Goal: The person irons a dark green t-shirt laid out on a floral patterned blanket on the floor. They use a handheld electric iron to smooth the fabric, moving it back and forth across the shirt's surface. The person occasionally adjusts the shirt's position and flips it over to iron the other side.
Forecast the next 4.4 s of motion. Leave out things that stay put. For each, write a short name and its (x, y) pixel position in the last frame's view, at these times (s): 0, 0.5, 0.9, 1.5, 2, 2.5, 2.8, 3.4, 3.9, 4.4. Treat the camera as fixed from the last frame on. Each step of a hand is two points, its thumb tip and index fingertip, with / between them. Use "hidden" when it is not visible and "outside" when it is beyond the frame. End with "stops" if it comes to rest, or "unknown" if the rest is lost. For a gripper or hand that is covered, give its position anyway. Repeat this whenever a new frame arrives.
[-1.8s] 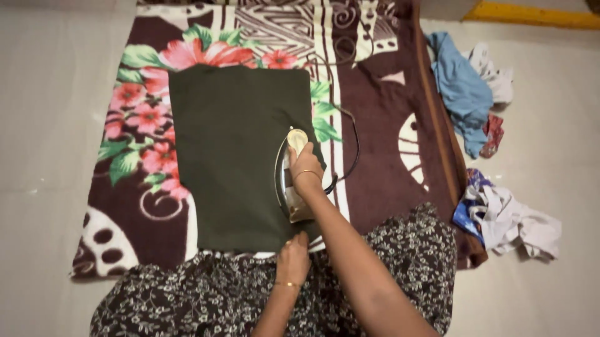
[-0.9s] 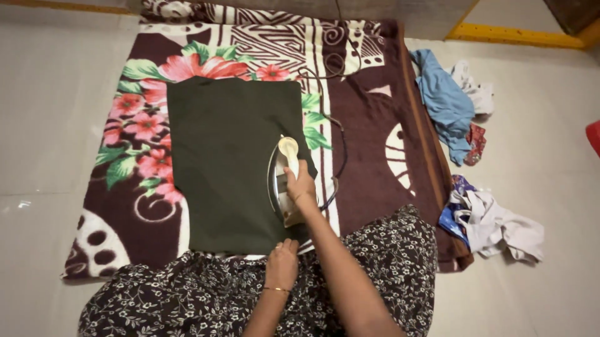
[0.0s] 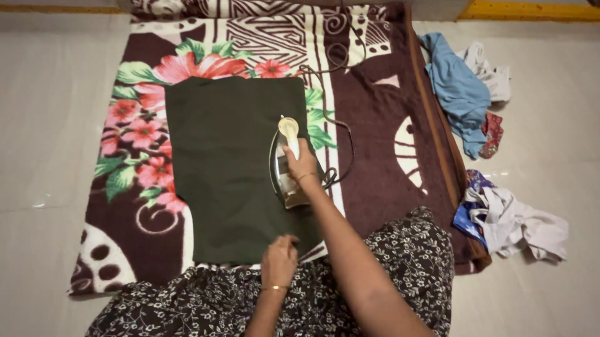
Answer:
electric iron with cream handle: (290, 164) (291, 161) (305, 161) (304, 162) (301, 162) (297, 152) (294, 143) (288, 124) (285, 113) (287, 119)
left hand: (289, 245)/(291, 238) (250, 198)/(232, 177) (250, 197)/(231, 176) (286, 211)/(267, 189) (313, 234)/(294, 210) (314, 237)/(294, 213) stops
right hand: (285, 147)/(294, 143) (285, 150)/(296, 143) (306, 159)/(318, 150) (299, 150)/(311, 142) (296, 148)/(310, 138) (292, 137)/(305, 128) (290, 129)/(302, 121) (285, 107)/(297, 103) (281, 97)/(293, 93) (281, 103)/(291, 99)

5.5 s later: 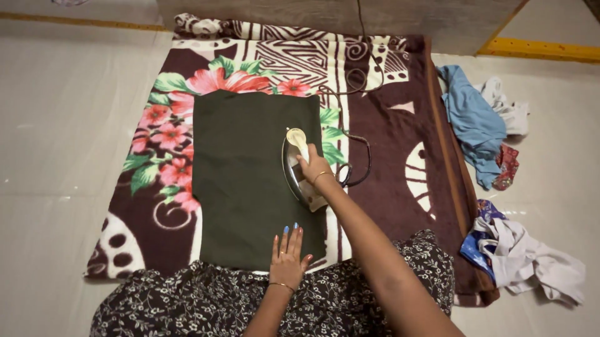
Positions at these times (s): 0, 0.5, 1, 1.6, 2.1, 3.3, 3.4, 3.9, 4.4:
electric iron with cream handle: (304, 170) (317, 191) (327, 202) (322, 208) (318, 222) (274, 230) (273, 229) (272, 226) (265, 222)
left hand: (312, 256)/(299, 229) (305, 262)/(298, 236) (297, 265)/(298, 244) (304, 275)/(301, 257) (302, 275)/(299, 260) (299, 281)/(298, 267) (299, 281)/(298, 267) (251, 251)/(237, 244) (251, 264)/(232, 251)
right hand: (299, 157)/(307, 148) (319, 186)/(320, 171) (327, 199)/(333, 187) (321, 210)/(324, 196) (319, 228)/(321, 211) (268, 233)/(274, 217) (266, 233)/(271, 215) (268, 226)/(274, 210) (261, 224)/(265, 207)

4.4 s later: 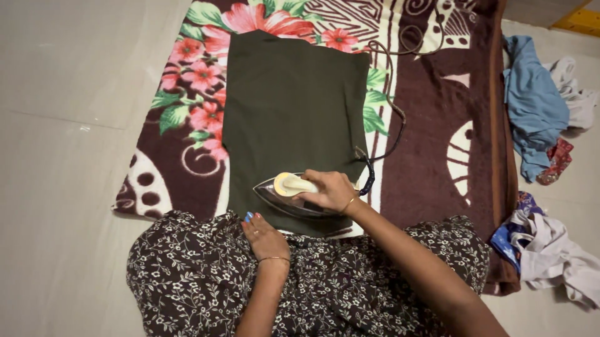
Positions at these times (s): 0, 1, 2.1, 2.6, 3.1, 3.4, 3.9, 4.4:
electric iron with cream handle: (300, 195) (260, 173) (302, 191) (324, 185) (332, 174) (334, 175) (334, 138) (332, 101)
left hand: (274, 230)/(255, 214) (274, 228)/(255, 218) (281, 218)/(251, 200) (279, 221)/(267, 198) (317, 242)/(332, 223) (320, 241)/(332, 224) (317, 249)/(332, 228) (320, 258)/(330, 233)
right hand: (296, 196)/(302, 179) (252, 165)/(268, 157) (298, 190)/(306, 176) (324, 179)/(335, 167) (329, 155)/(345, 148) (338, 169)/(349, 148) (335, 124)/(350, 111) (332, 86)/(347, 72)

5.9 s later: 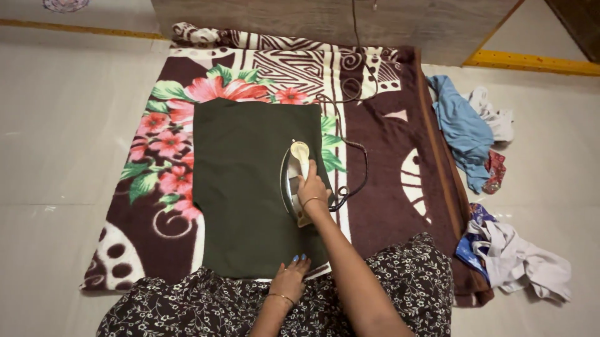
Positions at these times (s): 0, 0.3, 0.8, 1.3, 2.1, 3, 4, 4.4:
electric iron with cream handle: (300, 183) (300, 182) (295, 166) (288, 148) (295, 168) (293, 209) (296, 210) (289, 205)
right hand: (300, 176)/(313, 159) (300, 174)/(312, 158) (295, 156)/(305, 140) (288, 141)/(291, 123) (295, 160)/(304, 142) (293, 203)/(302, 182) (293, 211)/(295, 186) (290, 205)/(286, 183)

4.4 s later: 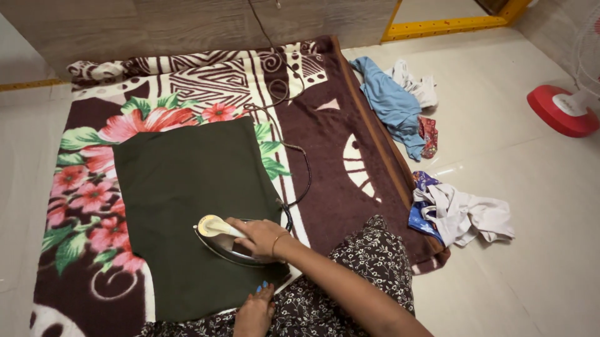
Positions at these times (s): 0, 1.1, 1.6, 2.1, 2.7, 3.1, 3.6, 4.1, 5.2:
electric iron with cream handle: (236, 242) (205, 231) (234, 252) (245, 260) (196, 270) (170, 280) (185, 275) (198, 282) (231, 268)
left hand: (272, 305)/(271, 284) (274, 311)/(276, 293) (268, 313)/(270, 294) (266, 328)/(269, 296) (268, 327)/(271, 298) (274, 332)/(274, 301) (223, 312)/(211, 306) (221, 328)/(194, 321) (223, 297)/(177, 288)
right hand: (237, 241)/(227, 219) (208, 234)/(195, 209) (250, 247)/(224, 231) (247, 265)/(241, 247) (191, 276)/(192, 256) (163, 283)/(166, 263) (180, 278)/(181, 258) (201, 290)/(196, 272) (228, 269)/(232, 248)

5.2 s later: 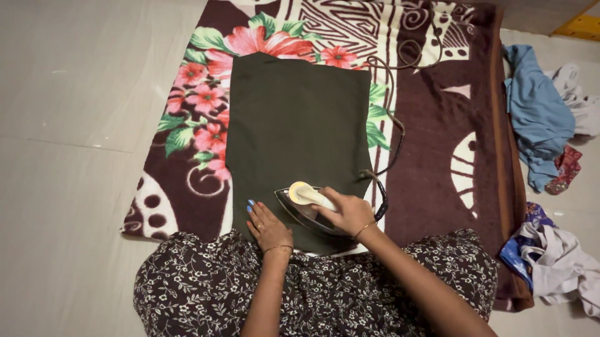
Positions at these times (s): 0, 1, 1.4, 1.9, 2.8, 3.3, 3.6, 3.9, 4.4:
electric iron with cream handle: (316, 208) (258, 180) (250, 159) (246, 145) (241, 104) (246, 111) (258, 139) (269, 174) (272, 154)
left hand: (291, 228)/(257, 203) (260, 220)/(261, 210) (255, 228)/(259, 221) (249, 197)/(244, 188) (246, 202)/(245, 194) (251, 202)/(247, 188) (249, 204)/(245, 186) (249, 202)/(243, 186) (248, 205)/(245, 190)
right hand: (315, 208)/(322, 190) (250, 166)/(265, 158) (241, 137)/(257, 135) (255, 157)/(262, 123) (239, 104)/(242, 71) (248, 121)/(246, 83) (260, 150)/(258, 113) (278, 188)/(274, 154) (277, 164)/(277, 133)

